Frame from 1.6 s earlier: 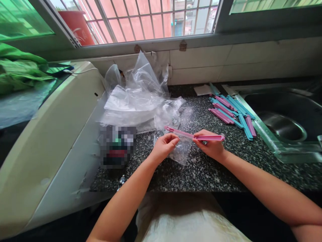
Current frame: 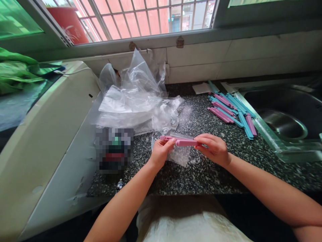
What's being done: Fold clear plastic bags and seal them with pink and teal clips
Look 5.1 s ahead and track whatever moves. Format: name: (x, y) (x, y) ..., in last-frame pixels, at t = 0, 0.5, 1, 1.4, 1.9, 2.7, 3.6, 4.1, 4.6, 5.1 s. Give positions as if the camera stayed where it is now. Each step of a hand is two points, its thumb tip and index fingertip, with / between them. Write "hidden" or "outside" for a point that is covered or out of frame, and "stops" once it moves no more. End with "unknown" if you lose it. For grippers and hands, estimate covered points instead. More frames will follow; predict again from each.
pink sealing clip: (181, 142) (180, 144) (181, 144) (181, 144) (184, 140) (182, 142) (199, 102) (210, 83) (209, 88) (209, 88)
small folded clear plastic bag: (179, 149) (180, 149) (182, 148) (184, 148) (186, 146) (181, 149) (196, 110) (204, 86) (201, 89) (201, 89)
left hand: (174, 139)/(174, 144) (174, 140)/(175, 147) (179, 144)/(178, 150) (182, 144)/(178, 151) (180, 143)/(178, 147) (177, 140)/(172, 149) (196, 107)/(194, 108) (205, 93)/(202, 88) (201, 95)/(199, 93) (207, 124)/(205, 124)
right hand: (196, 147)/(193, 143) (198, 148)/(193, 143) (194, 143)/(191, 139) (194, 141)/(195, 143) (196, 137)/(197, 139) (191, 144)/(191, 142) (206, 110)/(207, 112) (210, 86)/(212, 87) (209, 89)/(214, 89) (199, 103)/(199, 104)

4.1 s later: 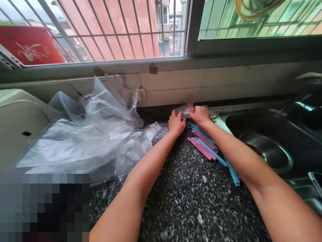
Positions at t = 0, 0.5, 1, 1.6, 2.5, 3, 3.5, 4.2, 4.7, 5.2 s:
crinkled clear plastic bag: (133, 155) (133, 155) (133, 155) (138, 160) (135, 241) (133, 231) (134, 222) (131, 238) outside outside
left hand: (184, 120)/(182, 113) (181, 122)/(179, 118) (186, 166)/(185, 164) (127, 171)/(129, 168) outside outside outside outside outside outside
right hand: (190, 112)/(193, 112) (189, 115)/(194, 115) (176, 136)/(178, 136) (156, 143)/(155, 144) (177, 184)/(173, 176) (170, 217)/(172, 212) (175, 202)/(178, 203) (183, 236)/outside (186, 237)/(187, 239) outside

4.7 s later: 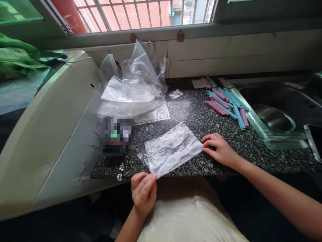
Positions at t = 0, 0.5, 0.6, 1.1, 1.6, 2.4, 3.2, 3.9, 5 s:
crinkled clear plastic bag: (172, 149) (173, 152) (173, 152) (183, 153) (195, 158) (192, 144) (178, 136) (177, 137) (173, 135)
left hand: (152, 180)/(157, 178) (165, 182)/(164, 181) (165, 181)/(168, 181) (189, 201)/(185, 182) (183, 172)/(184, 163) (185, 158)/(187, 156) (194, 152)/(193, 154) (191, 153)/(190, 147) (173, 148)/(176, 149)
right hand: (203, 148)/(204, 149) (201, 157)/(198, 154) (195, 169)/(193, 162) (202, 162)/(199, 163) (214, 157)/(210, 160) (214, 152)/(212, 153) (205, 158)/(203, 154) (197, 151)/(196, 154) (206, 147)/(207, 144)

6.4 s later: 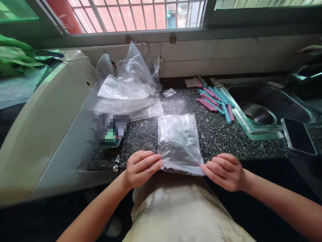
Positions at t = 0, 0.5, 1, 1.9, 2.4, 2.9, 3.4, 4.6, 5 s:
crinkled clear plastic bag: (179, 145) (174, 147) (175, 143) (174, 145) (172, 147) (172, 139) (171, 138) stops
left hand: (157, 165)/(161, 166) (155, 163)/(159, 162) (156, 166)/(160, 165) (159, 168)/(161, 170) (151, 161)/(155, 162) (159, 145)/(149, 131) (158, 144)/(159, 136) (167, 154)/(167, 150) (173, 153)/(172, 145)
right hand: (210, 170)/(204, 171) (189, 125)/(189, 124) (185, 121)/(184, 121) (198, 161)/(194, 154) (191, 154)/(186, 153) (188, 143)/(197, 152) (186, 140)/(193, 145) (188, 146)/(186, 146) (188, 145)/(188, 148)

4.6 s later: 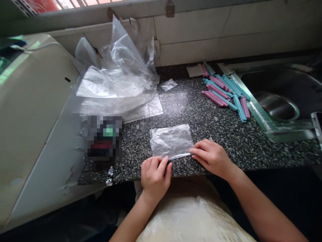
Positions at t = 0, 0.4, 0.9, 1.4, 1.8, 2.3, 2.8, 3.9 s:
crinkled clear plastic bag: (172, 142) (173, 141) (175, 160) (173, 165) (175, 166) (173, 155) (172, 150) (175, 149)
left hand: (168, 163)/(168, 158) (175, 163)/(174, 154) (165, 167)/(174, 168) (155, 167)/(160, 163) (156, 165)/(160, 164) (157, 166)/(161, 162) (158, 159)/(156, 165) (163, 155)/(165, 157)
right hand: (194, 154)/(191, 153) (194, 153)/(194, 156) (197, 170)/(192, 161) (191, 165)/(189, 165) (187, 155)/(181, 156) (186, 155)/(184, 159) (186, 153)/(192, 158) (181, 153)/(180, 147)

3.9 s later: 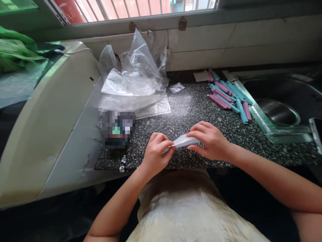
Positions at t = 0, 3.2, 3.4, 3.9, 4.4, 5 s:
crinkled clear plastic bag: (184, 141) (184, 127) (185, 129) (181, 125) (176, 124) (174, 124)
pink sealing clip: (217, 101) (217, 101) (217, 101) (217, 101) (213, 101) (184, 115)
right hand: (189, 144)/(188, 140) (192, 120)/(194, 124) (195, 122)/(196, 126) (207, 105)/(206, 105) (214, 103)/(217, 103) (192, 117)/(189, 117)

